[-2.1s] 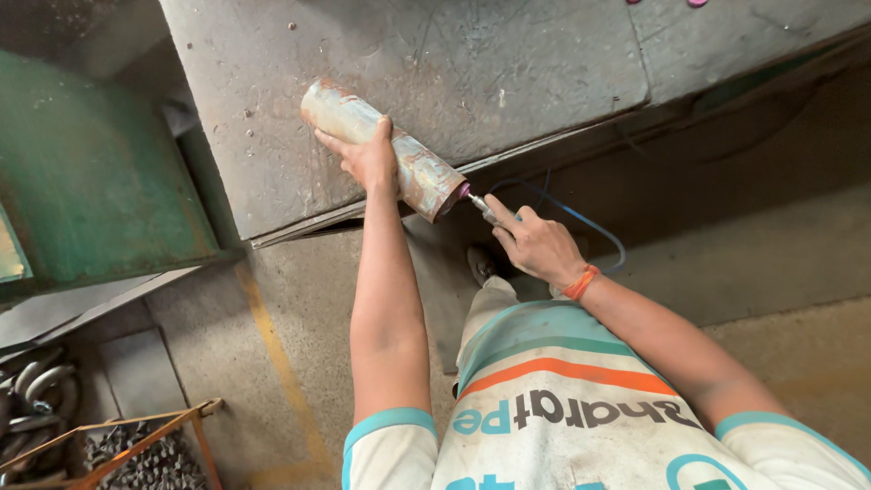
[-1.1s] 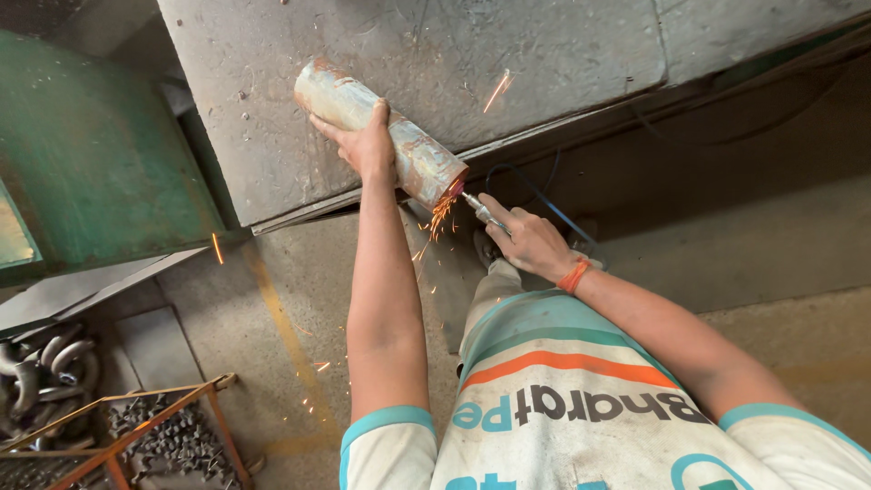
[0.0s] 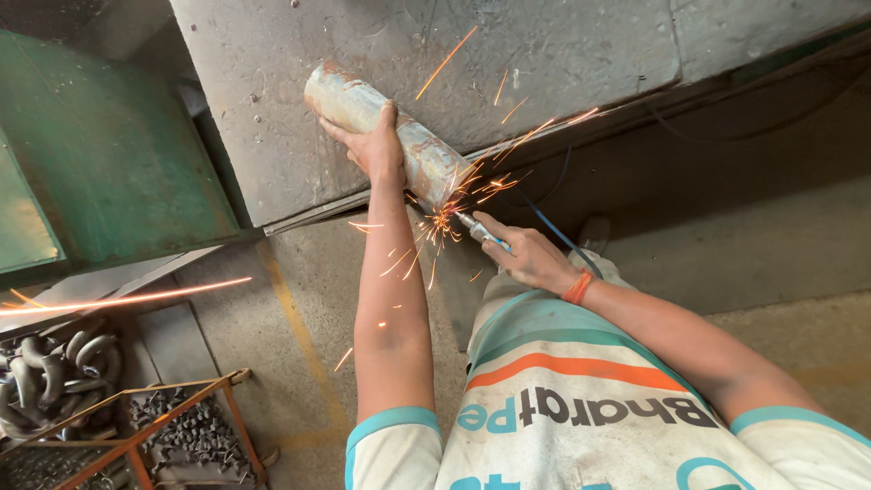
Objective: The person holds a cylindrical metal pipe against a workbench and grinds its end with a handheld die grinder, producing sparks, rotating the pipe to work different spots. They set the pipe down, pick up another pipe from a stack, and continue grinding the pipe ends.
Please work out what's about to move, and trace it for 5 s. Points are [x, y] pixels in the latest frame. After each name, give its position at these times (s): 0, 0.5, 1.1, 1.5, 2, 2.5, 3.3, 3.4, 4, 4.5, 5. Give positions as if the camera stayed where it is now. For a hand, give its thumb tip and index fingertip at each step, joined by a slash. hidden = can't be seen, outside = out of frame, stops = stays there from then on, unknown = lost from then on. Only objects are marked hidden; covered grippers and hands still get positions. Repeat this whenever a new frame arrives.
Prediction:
die grinder with pink stone: [485, 235] [483, 235] [490, 228] [485, 233] [488, 229] [497, 217] [517, 219] [514, 215] [514, 215] [518, 209] [534, 212]
right hand: [485, 245]/[477, 210] [482, 246]/[472, 209] [492, 240]/[486, 205] [484, 246]/[477, 210] [487, 239]/[479, 201] [499, 228]/[493, 191] [521, 235]/[516, 195] [518, 232]/[512, 191] [513, 225]/[509, 189] [520, 225]/[513, 186] [534, 224]/[535, 187]

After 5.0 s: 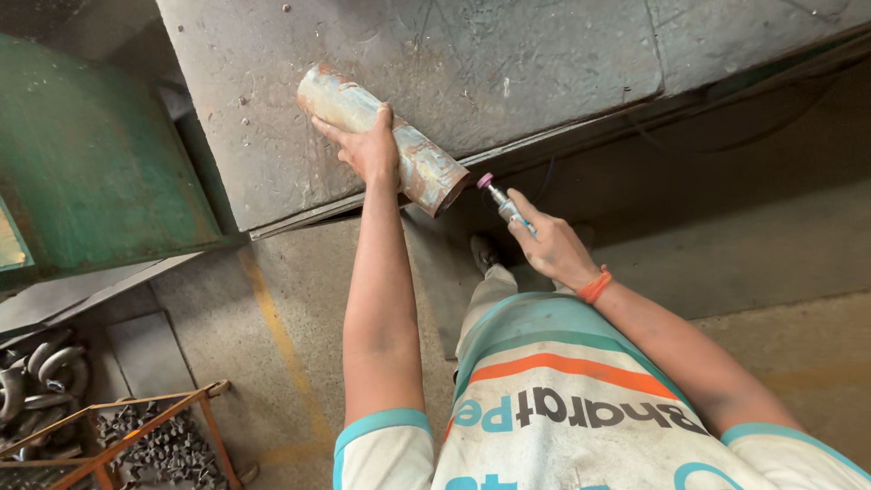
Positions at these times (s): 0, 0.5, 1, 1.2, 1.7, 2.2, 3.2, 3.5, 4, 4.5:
die grinder with pink stone: [512, 212] [495, 211] [471, 238] [464, 246] [474, 245] [497, 211] [482, 213] stops
right hand: [512, 223]/[512, 188] [496, 222]/[493, 184] [475, 253]/[467, 211] [470, 261]/[459, 222] [474, 253]/[465, 220] [496, 219]/[496, 189] [484, 229]/[481, 189] stops

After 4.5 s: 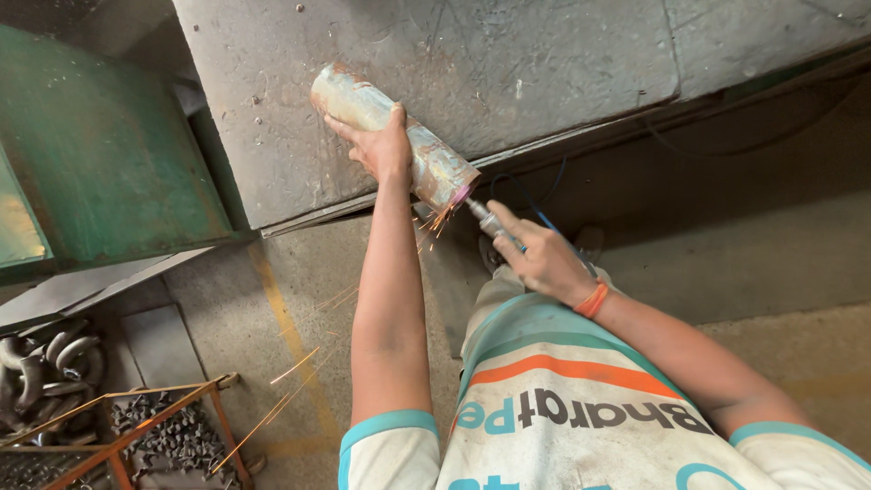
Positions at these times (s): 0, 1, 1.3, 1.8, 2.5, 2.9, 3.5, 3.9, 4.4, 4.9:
rusty steel pipe: [395, 139] [392, 142] [391, 141] [376, 127] [380, 117] [387, 135] [380, 134] [378, 132] [376, 129] [373, 125]
die grinder with pink stone: [494, 226] [481, 239] [525, 204] [582, 172] [528, 222] [511, 222] [492, 211] [489, 212] [484, 218] [474, 225]
left hand: [401, 110]/[318, 120] [398, 112]/[316, 121] [400, 111]/[316, 121] [384, 151]/[405, 85] [391, 91]/[309, 90] [400, 114]/[318, 118] [392, 114]/[306, 118] [391, 113]/[305, 117] [389, 108]/[303, 112] [385, 102]/[299, 108]
right hand: [498, 241]/[492, 200] [489, 253]/[480, 215] [524, 217]/[528, 178] [576, 190]/[593, 146] [526, 239]/[532, 209] [510, 241]/[510, 198] [491, 227]/[482, 189] [490, 228]/[484, 190] [485, 231]/[478, 193] [474, 234]/[467, 198]

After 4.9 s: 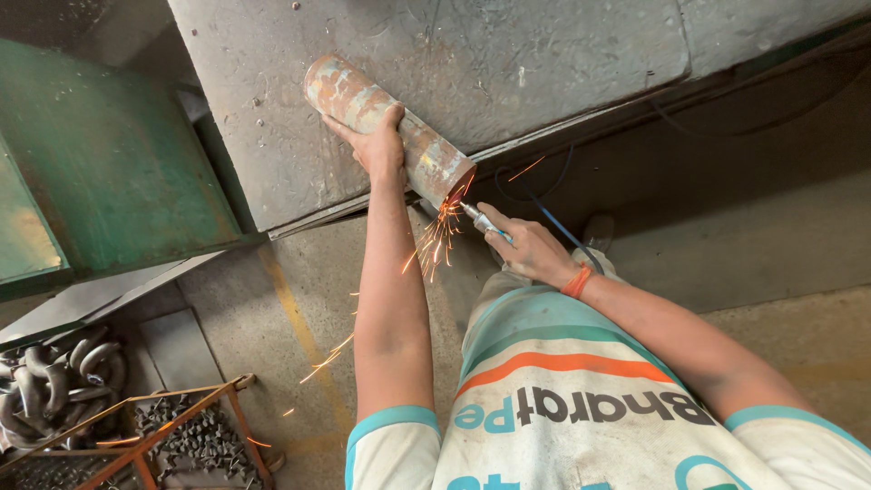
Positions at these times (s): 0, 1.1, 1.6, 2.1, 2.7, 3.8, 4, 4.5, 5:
rusty steel pipe: [389, 132] [386, 132] [386, 133] [378, 122] [368, 107] [323, 65] [323, 64] [343, 80] [351, 91]
die grinder with pink stone: [489, 226] [480, 228] [483, 222] [488, 200] [490, 196] [416, 171] [407, 182] [434, 209] [464, 195]
left hand: [400, 111]/[318, 118] [397, 111]/[315, 117] [395, 113]/[314, 119] [389, 103]/[304, 108] [377, 84]/[290, 91] [338, 40]/[237, 53] [338, 39]/[235, 52] [358, 58]/[260, 69] [361, 69]/[268, 77]
right hand: [488, 235]/[481, 201] [482, 238]/[473, 202] [485, 232]/[479, 197] [491, 213]/[485, 177] [491, 208]/[491, 173] [420, 188]/[409, 136] [410, 199]/[398, 147] [439, 223]/[428, 185] [465, 204]/[462, 173]

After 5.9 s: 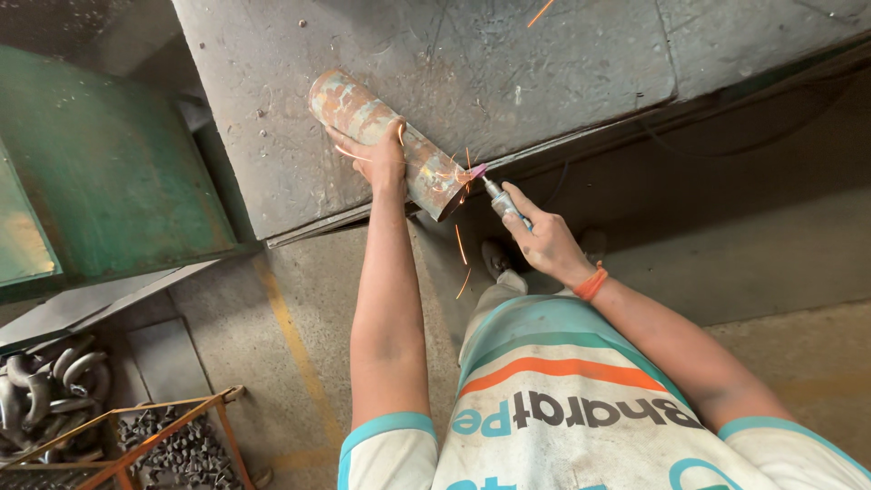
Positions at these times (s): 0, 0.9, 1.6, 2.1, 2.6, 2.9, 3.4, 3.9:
rusty steel pipe: [391, 144] [418, 167] [432, 202] [495, 342] [485, 364] [478, 365] [478, 357] [478, 357]
die grinder with pink stone: [506, 207] [530, 246] [542, 158] hidden hidden hidden hidden [579, 127]
left hand: [402, 124]/[320, 129] [428, 150]/[353, 161] [443, 309]/[405, 287] [492, 371]/[494, 365] [454, 375]/[456, 371] [445, 373]/[447, 370] [476, 361]/[470, 360] [463, 264]/[447, 250]
right hand: [508, 216]/[507, 183] [533, 263]/[536, 223] [544, 164]/[539, 139] [539, 148]/[540, 143] [562, 180]/[566, 168] [560, 190]/[563, 175] [535, 155]/[534, 130] [573, 145]/[582, 102]

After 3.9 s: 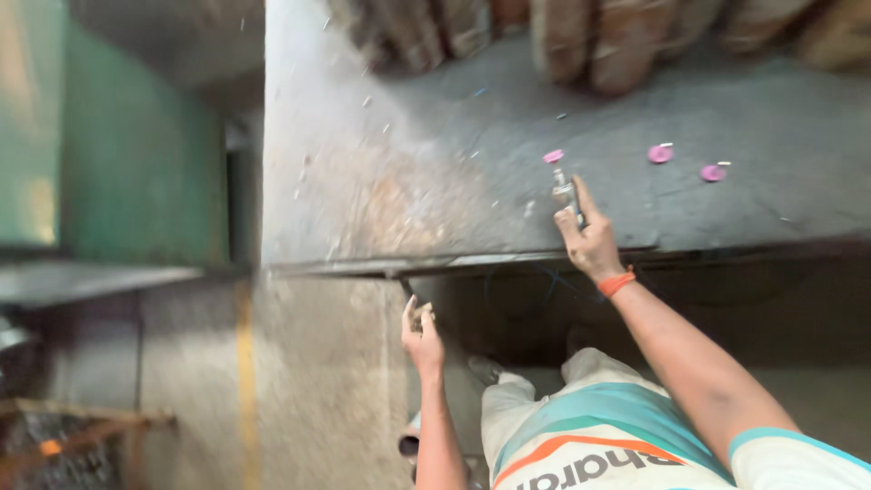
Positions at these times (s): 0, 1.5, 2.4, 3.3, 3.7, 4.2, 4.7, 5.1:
die grinder with pink stone: [568, 199] [597, 185] [566, 260] [515, 309] [512, 311] [503, 317] [494, 325] [489, 329]
grey steel pipe with small fitting: hidden [478, 108] [423, 218] stops
left hand: [427, 309]/[414, 291] [507, 108]/[444, 65] [438, 200]/[372, 200] stops
right hand: [558, 213]/[574, 177] [584, 194]/[617, 163] [560, 268]/[560, 244] [512, 323]/[512, 286] [510, 322]/[510, 288] [502, 328]/[503, 294] [493, 333]/[493, 300] [488, 337]/[486, 303]

